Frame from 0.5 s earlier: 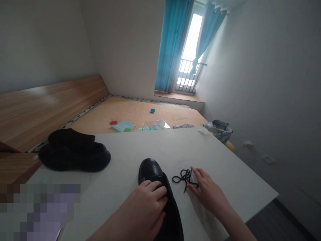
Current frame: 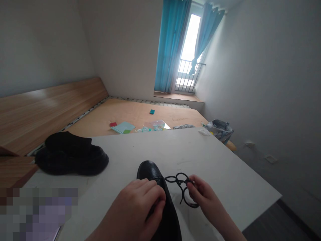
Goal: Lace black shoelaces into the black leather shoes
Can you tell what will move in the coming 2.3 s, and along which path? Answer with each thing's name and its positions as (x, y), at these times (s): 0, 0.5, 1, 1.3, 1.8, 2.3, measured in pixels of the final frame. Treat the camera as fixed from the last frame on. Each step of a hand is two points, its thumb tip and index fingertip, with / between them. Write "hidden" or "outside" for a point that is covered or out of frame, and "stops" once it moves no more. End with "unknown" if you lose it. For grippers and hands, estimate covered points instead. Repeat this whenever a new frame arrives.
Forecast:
black shoelace: (184, 186) (162, 181) (179, 160) (180, 192) (179, 191) (167, 183)
left hand: (161, 203)/(163, 211) (150, 175)/(155, 184) (101, 149)/(98, 141) (157, 179)/(157, 185) (160, 188)/(160, 183) (159, 174)/(161, 184)
right hand: (184, 183)/(185, 189) (190, 178)/(182, 172) (252, 183)/(252, 168) (202, 180)/(206, 199) (183, 185)/(184, 196) (169, 180)/(166, 186)

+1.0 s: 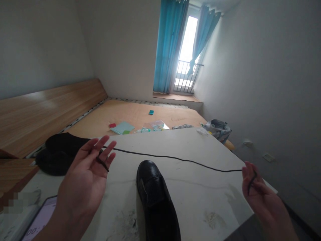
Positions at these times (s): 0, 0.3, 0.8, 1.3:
black shoelace: (177, 159) (179, 189) (178, 189) (166, 182)
left hand: (101, 150)/(98, 141) (156, 178)/(156, 184) (160, 187)/(160, 182) (158, 174)/(161, 183)
right hand: (249, 181)/(249, 166) (201, 179)/(205, 197) (182, 183)/(183, 195) (168, 179)/(165, 185)

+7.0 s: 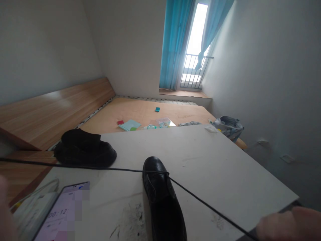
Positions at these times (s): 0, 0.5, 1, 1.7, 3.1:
black leather shoe: (162, 199) (162, 199) (162, 199) (162, 201) (157, 205)
black shoelace: hidden hidden (154, 175) (149, 178) (161, 176)

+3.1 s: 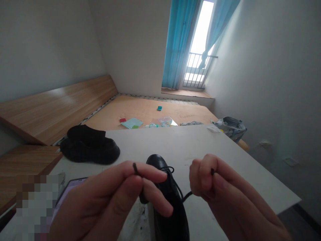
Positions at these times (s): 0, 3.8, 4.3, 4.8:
black leather shoe: (168, 197) (165, 199) (164, 192) (164, 192)
black shoelace: (171, 171) (167, 190) (163, 147) (161, 145)

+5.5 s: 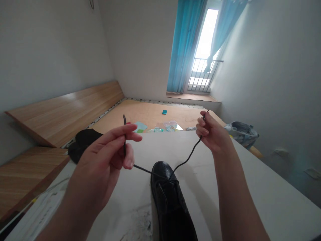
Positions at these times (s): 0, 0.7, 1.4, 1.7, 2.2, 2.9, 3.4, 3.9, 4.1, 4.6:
black leather shoe: (171, 202) (171, 202) (171, 202) (171, 202) (174, 199) (172, 205) (170, 204) (168, 205) (172, 211) (182, 236)
black shoelace: (169, 178) (167, 183) (167, 182) (169, 182) (166, 185) (164, 185) (163, 186) (166, 185) (169, 186) (172, 193)
left hand: (128, 138)/(133, 130) (160, 188)/(153, 195) (155, 190)/(151, 192) (152, 186)/(153, 183) (150, 201)/(147, 203) (148, 192)/(149, 195) (148, 201)/(150, 202) (153, 196)/(163, 191) (155, 197)/(164, 191) (168, 208)/(166, 200)
right hand: (202, 110)/(201, 115) (171, 161)/(171, 163) (187, 193)/(188, 193) (188, 193)/(189, 193) (183, 191)/(176, 187) (180, 189)/(177, 193) (178, 189)/(174, 191) (180, 190)/(174, 191) (180, 190)/(175, 190) (181, 206)/(177, 198)

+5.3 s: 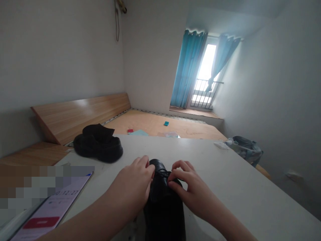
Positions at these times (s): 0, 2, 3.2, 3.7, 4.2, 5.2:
black leather shoe: (164, 201) (164, 199) (170, 195) stops
black shoelace: (163, 173) (163, 167) (172, 161) (180, 146) (175, 146) (166, 175)
left hand: (148, 176)/(152, 180) (169, 172)/(165, 175) unknown
right hand: (172, 182)/(170, 186) (166, 150)/(166, 156) (164, 134)/(165, 142) (201, 142)/(199, 148) (175, 132)/(174, 130) (197, 153)/(193, 155)

